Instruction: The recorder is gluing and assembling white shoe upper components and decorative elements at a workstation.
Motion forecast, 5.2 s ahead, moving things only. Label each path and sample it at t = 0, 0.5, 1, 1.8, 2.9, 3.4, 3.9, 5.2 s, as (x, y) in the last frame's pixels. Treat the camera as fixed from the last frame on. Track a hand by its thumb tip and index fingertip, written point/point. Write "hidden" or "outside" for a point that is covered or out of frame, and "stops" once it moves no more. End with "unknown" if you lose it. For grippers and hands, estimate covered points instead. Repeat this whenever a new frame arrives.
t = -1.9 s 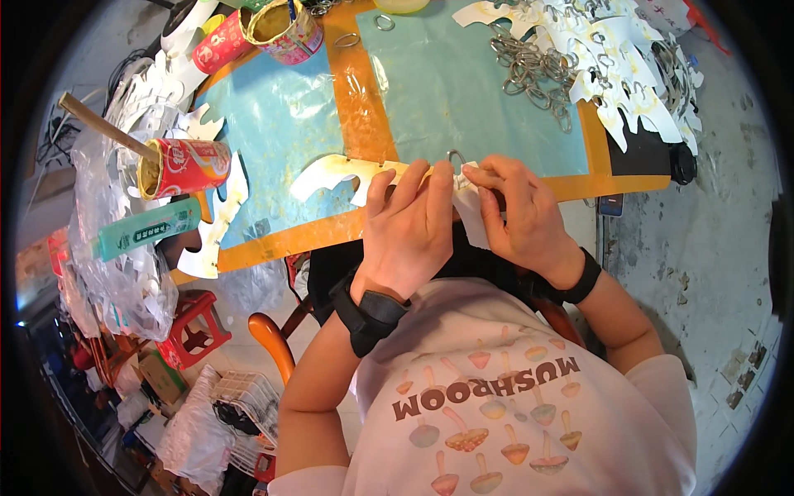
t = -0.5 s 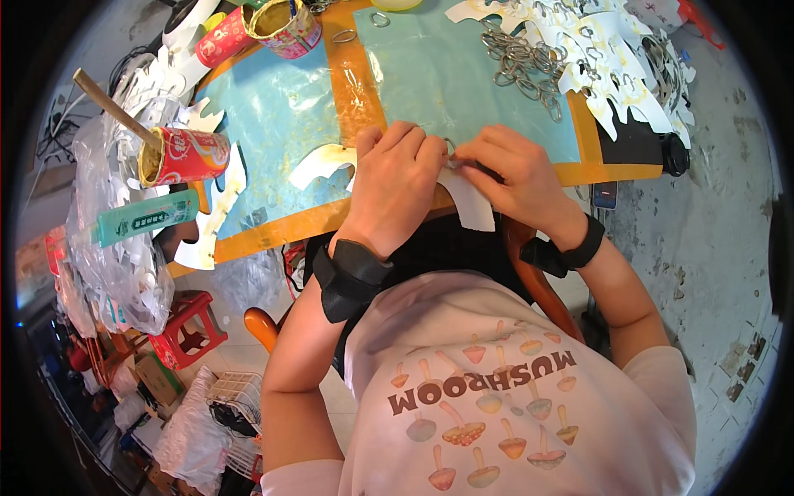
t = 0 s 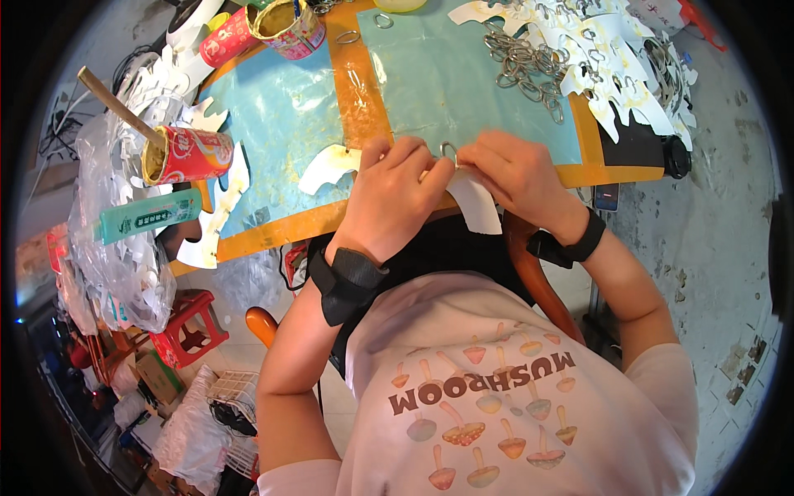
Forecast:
white notched shoe upper strip: (403, 169) (404, 174) (403, 177) (406, 170) (401, 172) (377, 173) (361, 173) (358, 176)
oval metal ring: (448, 153) (449, 159) (452, 162) (461, 157) (446, 195) (423, 175) (414, 180) hidden
oval metal ring: hidden hidden hidden hidden hidden hidden (509, 82) (377, 172)
left hand: (431, 183)/(440, 170) (428, 219)/(438, 187) (428, 226)/(446, 181) (429, 213)/(449, 184) (423, 227)/(423, 215) (390, 191)/(388, 186) (374, 187)/(357, 178) (368, 193)/(343, 173)
right hand: (468, 169)/(468, 159) (480, 216)/(475, 187) (487, 217)/(470, 183) (453, 175)/(452, 159) (448, 211)/(453, 217) (495, 141)/(487, 141) (514, 98)/(512, 85) (382, 182)/(384, 168)

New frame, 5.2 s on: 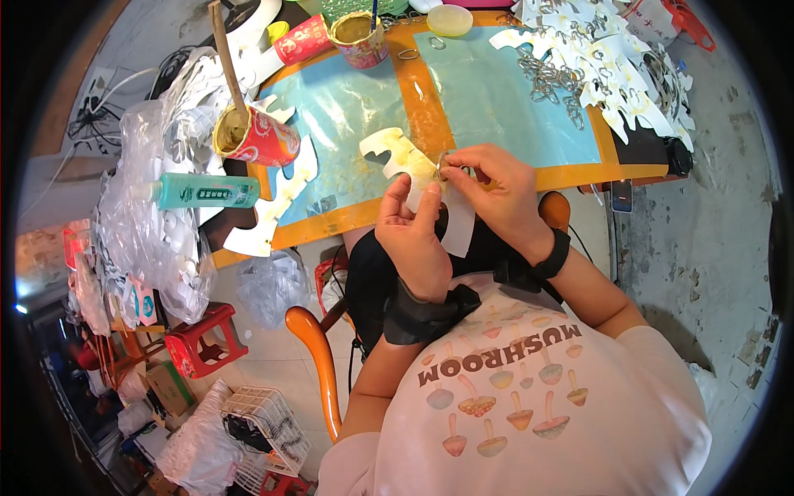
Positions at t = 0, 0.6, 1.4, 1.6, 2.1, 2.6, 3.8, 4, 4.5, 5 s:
white notched shoe upper strip: (422, 171) (429, 178) (453, 171) (462, 176) (467, 177) (467, 180) stops
oval metal ring: (443, 165) (452, 176) (454, 152) (456, 157) (460, 158) (454, 159) (461, 161) stops
left hand: (434, 184)/(405, 170) (457, 203)/(427, 179) (453, 173)/(446, 147) (453, 171)/(442, 145) (449, 176)/(459, 171) (446, 182)/(457, 172) (453, 184)/(462, 176) (451, 183)/(460, 174) (452, 188)/(463, 177) (451, 191)/(462, 175)
right hand: (447, 173)/(450, 162) (460, 181)/(464, 171) (463, 162)/(467, 154) (468, 169)/(473, 159) (479, 165)/(466, 151) (468, 171)/(467, 160) (483, 173)/(474, 160) (482, 176)/(477, 164) (488, 176)/(480, 164) (489, 178)/(477, 166)

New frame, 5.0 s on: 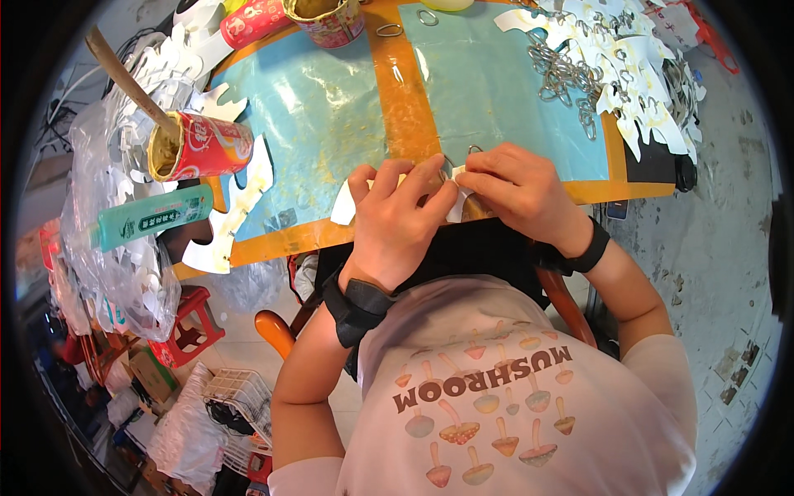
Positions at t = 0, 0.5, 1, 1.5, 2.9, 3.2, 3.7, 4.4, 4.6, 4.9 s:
left hand: (431, 200)/(447, 184) (432, 183)/(444, 177) (438, 208)/(441, 194) (440, 210)/(444, 194) (433, 206)/(442, 195) (436, 208)/(442, 197) (438, 203)/(437, 199) (426, 184)/(436, 171) (433, 183)/(440, 176) (435, 193)/(442, 180)
right hand: (479, 188)/(466, 176) (481, 186)/(467, 171) (489, 195)/(473, 176) (494, 195)/(466, 171) (457, 184)/(442, 157) (472, 181)/(448, 160) (488, 196)/(457, 171) (466, 188)/(451, 146) (460, 186)/(440, 143) (456, 187)/(437, 164)

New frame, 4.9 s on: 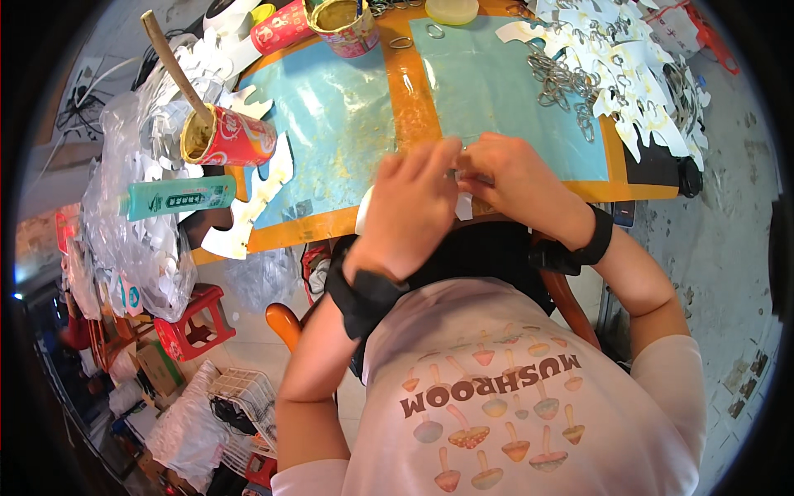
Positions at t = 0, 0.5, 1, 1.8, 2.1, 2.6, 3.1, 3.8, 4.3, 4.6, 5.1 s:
left hand: (441, 192)/(448, 180) (437, 181)/(426, 181) (441, 190)/(432, 195) (431, 198)/(435, 193) (432, 199)/(437, 193) (420, 196)/(429, 189) (436, 232)/(431, 184) (428, 229)/(431, 184) (437, 223)/(436, 182) (443, 231)/(455, 190) (448, 196)/(448, 181)
right hand: (461, 187)/(442, 165) (461, 186)/(446, 168) (470, 186)/(447, 163) (487, 201)/(457, 189) (488, 199)/(461, 190) (482, 205)/(453, 189) (482, 208)/(451, 189) (487, 210)/(452, 190) (485, 183)/(471, 164) (474, 177)/(468, 161) (484, 191)/(458, 164)

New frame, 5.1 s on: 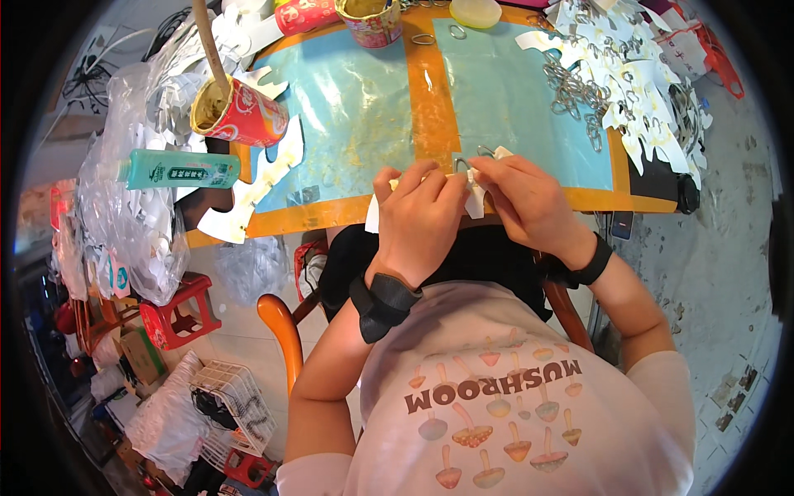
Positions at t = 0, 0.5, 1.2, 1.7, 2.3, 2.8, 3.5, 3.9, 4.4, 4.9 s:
white notched shoe upper strip: (473, 193) (473, 193) (472, 194) (472, 193) (470, 198) (472, 195) (448, 194) (437, 211) (438, 210) (455, 197)
oval metal ring: (485, 153) (482, 151) (482, 150) (483, 151) (484, 160) (487, 162) hidden hidden (499, 205) (491, 184)
oval metal ring: (462, 166) (460, 167) (460, 165) (462, 168) (463, 176) (465, 176) (468, 182) (467, 189) (465, 198) (466, 172)
left hand: (458, 193)/(460, 178) (451, 197)/(456, 193) (456, 186)/(457, 183) (447, 189)/(455, 185) (440, 227)/(450, 200) (438, 224)/(456, 201) (430, 225)/(413, 213) (433, 215)/(430, 243) (411, 204)/(415, 208) (397, 186)/(401, 183)
right hand: (494, 190)/(473, 161) (497, 187)/(477, 156) (476, 185)/(476, 172) (487, 189)/(480, 174) (499, 217)/(484, 192) (512, 169)/(498, 148) (460, 182)/(465, 178) (464, 200)/(461, 151) (465, 221)/(481, 222) (480, 186)/(483, 204)

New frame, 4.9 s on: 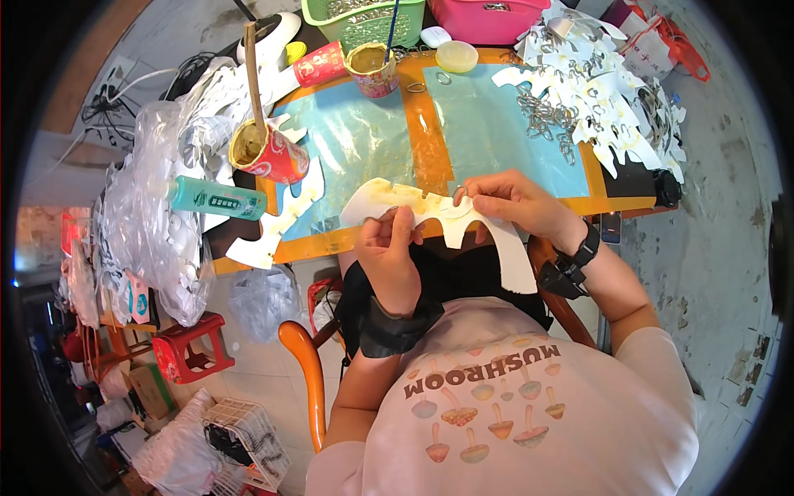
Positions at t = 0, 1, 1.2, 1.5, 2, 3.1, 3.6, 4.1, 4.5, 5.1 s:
white notched shoe upper strip: (452, 217) (453, 206) (452, 211) (453, 212) (446, 215) (433, 215) stops
oval metal ring: (480, 204) (468, 182) (467, 185) hidden hidden (467, 177) (470, 178) hidden hidden hidden
oval metal ring: (416, 88) (411, 88) (425, 113) (439, 179) (428, 193) (420, 196) (420, 197) (423, 198) stops
left hand: (404, 212)/(407, 210) (417, 213)/(418, 219) (419, 215)/(419, 223) (419, 216)/(412, 215) (408, 215)/(393, 204) (424, 206)/(407, 167) (423, 211)/(411, 173) (423, 210)/(418, 179) (423, 209)/(418, 184) (419, 217)/(426, 213)
right hand: (471, 205)/(475, 220) (413, 96)/(408, 86) (432, 110)/(429, 100) (443, 186)/(439, 173) (431, 200)/(433, 189) (437, 210)/(432, 197) (433, 206)/(436, 200) (443, 202)/(438, 186) (435, 208)/(435, 200) (444, 214)/(433, 200)

